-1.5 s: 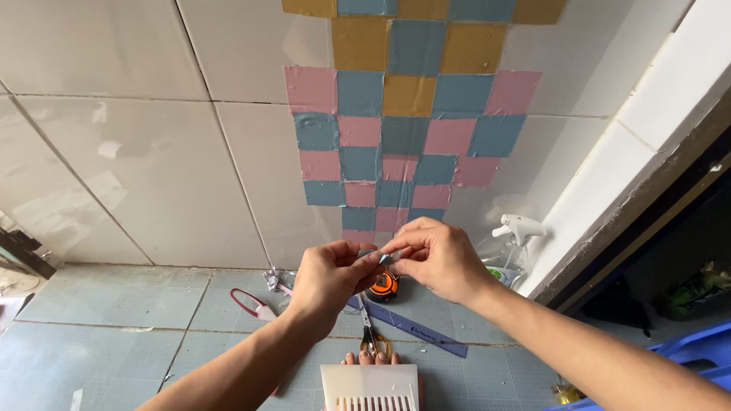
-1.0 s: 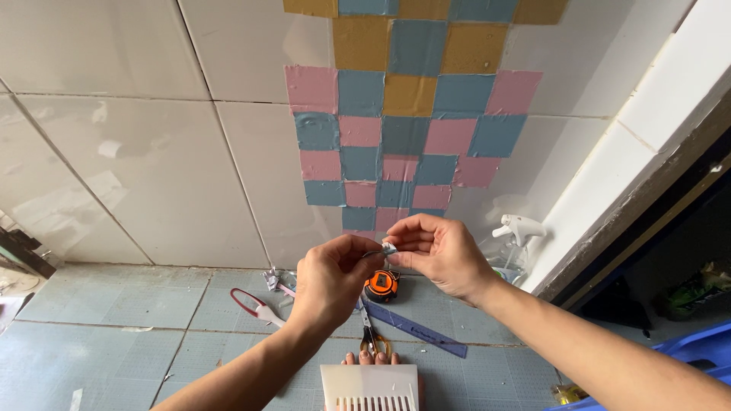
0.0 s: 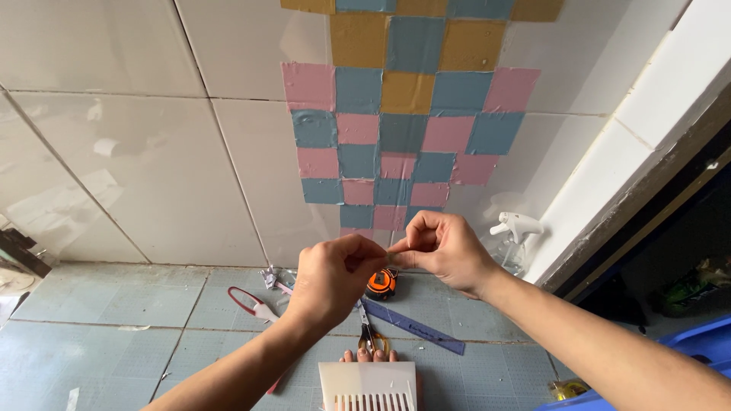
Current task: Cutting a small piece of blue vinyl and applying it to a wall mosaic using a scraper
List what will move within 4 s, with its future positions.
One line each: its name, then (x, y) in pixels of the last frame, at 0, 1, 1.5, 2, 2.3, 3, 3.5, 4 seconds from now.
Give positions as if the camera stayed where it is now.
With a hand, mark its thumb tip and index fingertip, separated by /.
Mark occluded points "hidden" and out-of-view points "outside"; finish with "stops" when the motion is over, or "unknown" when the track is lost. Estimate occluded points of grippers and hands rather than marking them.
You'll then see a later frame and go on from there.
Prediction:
small blue vinyl scrap: (386, 253) (382, 252) (383, 248) (372, 245) hidden hidden hidden hidden
scissors with orange and black handles: (367, 328) (367, 328) (367, 328) (367, 328) (367, 328) (367, 328) (362, 329) (370, 291)
left hand: (380, 265)/(382, 257) (370, 249)/(362, 230) (385, 254)/(390, 257) (379, 252)/(381, 265) (381, 250)/(380, 260) (301, 298)/(305, 292) (272, 287)/(277, 282) (266, 277)/(272, 272)
right hand: (387, 261)/(408, 245) (385, 255)/(407, 250) (387, 255)/(403, 252) (382, 261)/(374, 244) (383, 253)/(377, 253) (383, 328)/(401, 319) (361, 347)/(366, 327) (374, 312)/(374, 308)

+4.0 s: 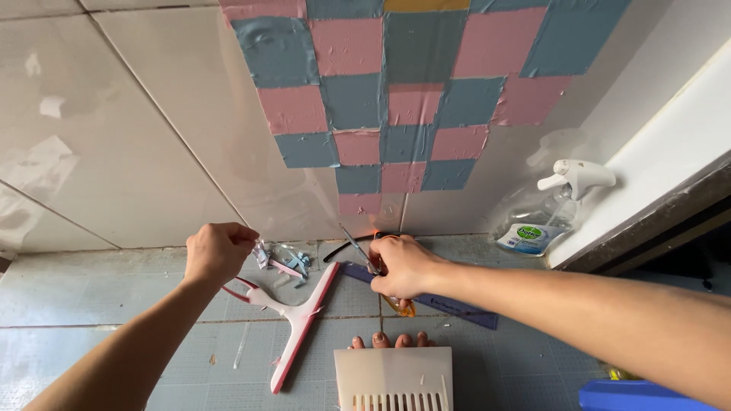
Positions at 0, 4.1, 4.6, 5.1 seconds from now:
scissors with orange and black handles: (375, 268) outside outside outside
left hand: (248, 248)/(254, 241) outside/(587, 375) outside/(557, 387) outside/(616, 378)

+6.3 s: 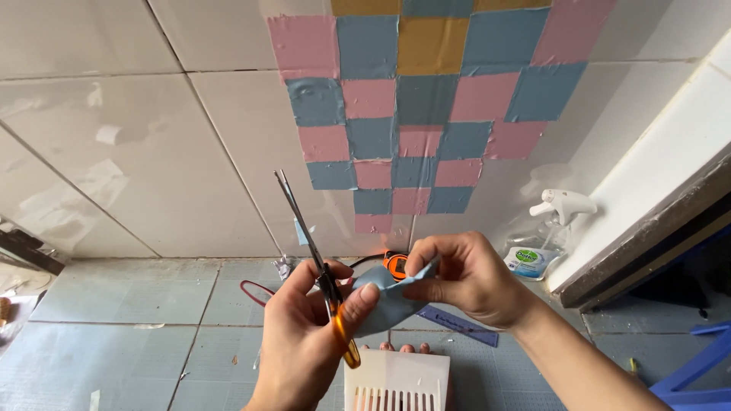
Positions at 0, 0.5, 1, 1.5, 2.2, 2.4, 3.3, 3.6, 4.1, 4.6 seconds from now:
scissors with orange and black handles: (324, 280) (347, 287) (323, 275) (372, 287) (362, 295) (385, 288) (370, 276) (368, 276) (387, 285) (376, 276)
blue vinyl sheet: (391, 297) (427, 311) (406, 312) (438, 328) (445, 340) (444, 320) (439, 306) (447, 309) (439, 274) (482, 302)
left hand: (370, 296)/(352, 282) (395, 318)/(378, 290) (366, 296)/(344, 280) (403, 318)/(384, 299) (397, 322)/(391, 297) (392, 307)/(382, 289) (417, 313)/(398, 280) (398, 307)/(383, 288) (421, 297)/(408, 261) (405, 278)/(388, 273)
right hand: (409, 294)/(411, 281) (422, 320)/(423, 304) (414, 292)/(406, 270) (430, 303)/(425, 293) (429, 300)/(427, 292) (429, 285)/(423, 279) (440, 318)/(446, 308) (456, 313)/(448, 312) (435, 289)/(429, 287) (478, 283)/(478, 280)

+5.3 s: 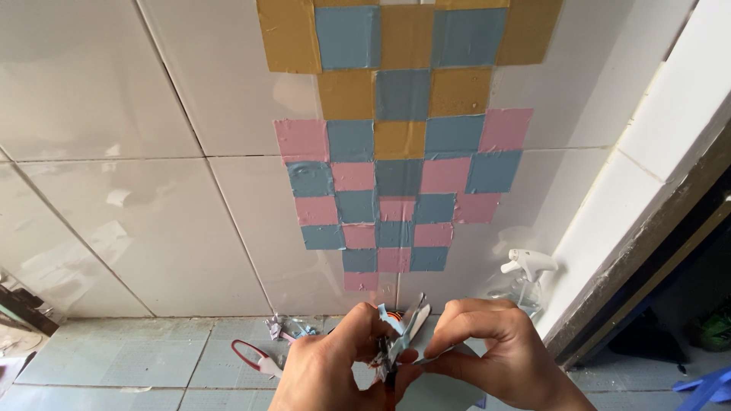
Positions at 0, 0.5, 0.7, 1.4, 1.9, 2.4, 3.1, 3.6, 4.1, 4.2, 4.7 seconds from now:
scissors with orange and black handles: (394, 352) (378, 332) (387, 351) (305, 271) (329, 330) (321, 328) (366, 374) stops
blue vinyl sheet: (440, 382) (429, 386) (429, 376) (418, 324) (391, 315) (367, 328) (385, 315) stops
left hand: (408, 373)/(393, 334) (401, 386)/(394, 347) (392, 374)/(387, 345) (352, 286)/(333, 279) (345, 331)/(345, 326) (348, 336)/(336, 324) (378, 398)/(369, 384) (379, 396)/(369, 398) (372, 398)/(369, 396) (371, 398)/(368, 396) (372, 398)/(369, 379)
right hand: (424, 370)/(433, 361) (425, 375)/(425, 369) (420, 355)/(420, 347) (419, 288)/(418, 286) (391, 317)/(383, 272) (379, 331)/(370, 319) (387, 334)/(395, 306) (389, 337)/(390, 318) stops

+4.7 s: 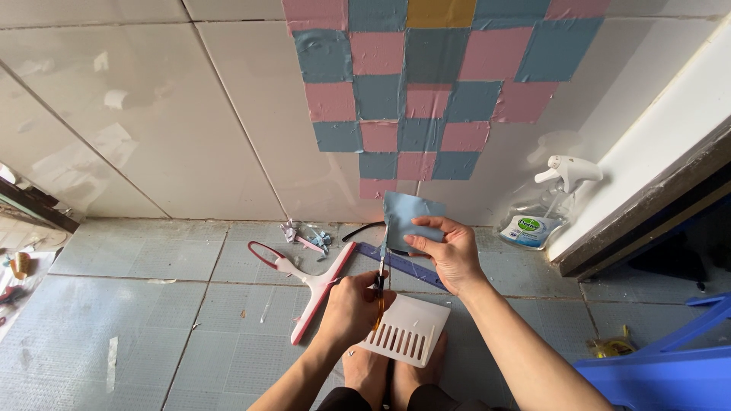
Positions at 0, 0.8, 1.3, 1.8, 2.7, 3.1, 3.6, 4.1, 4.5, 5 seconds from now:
scissors with orange and black handles: (380, 279) (387, 280) (385, 278) (384, 278) (385, 277) (347, 259) (327, 261) (332, 248) (354, 254) (386, 276)
blue vinyl sheet: (411, 221) (415, 221) (411, 227) (411, 226) (413, 224) (403, 226) (380, 256) (386, 251) (412, 235) (425, 222)
left hand: (390, 300)/(386, 282) (399, 302)/(394, 297) (397, 300)/(396, 285) (397, 299)/(393, 287) (399, 295)/(390, 284) (362, 243)/(370, 254) (344, 237)/(350, 247) (369, 245)/(352, 237) (388, 255)/(371, 241) (393, 302)/(389, 275)
right hand: (412, 242)/(416, 223) (416, 241)/(421, 222) (413, 247)/(416, 228) (413, 246)/(417, 227) (415, 240)/(421, 220) (401, 244)/(411, 209) (390, 265)/(383, 263) (417, 240)/(417, 201) (407, 236)/(412, 219) (424, 226)/(430, 212)

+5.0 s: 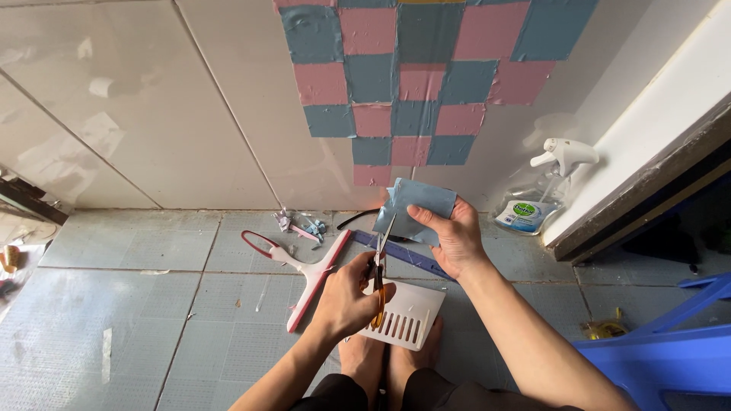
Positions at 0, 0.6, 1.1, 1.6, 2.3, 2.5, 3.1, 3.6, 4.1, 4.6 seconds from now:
left hand: (385, 291)/(381, 264) (384, 292)/(380, 259) (384, 291)/(380, 259) (382, 287)/(378, 260) (387, 292)/(380, 256) (379, 293)/(371, 252) (385, 291)/(370, 249) (390, 287)/(374, 249) (388, 284)/(374, 249) (386, 284)/(380, 259)

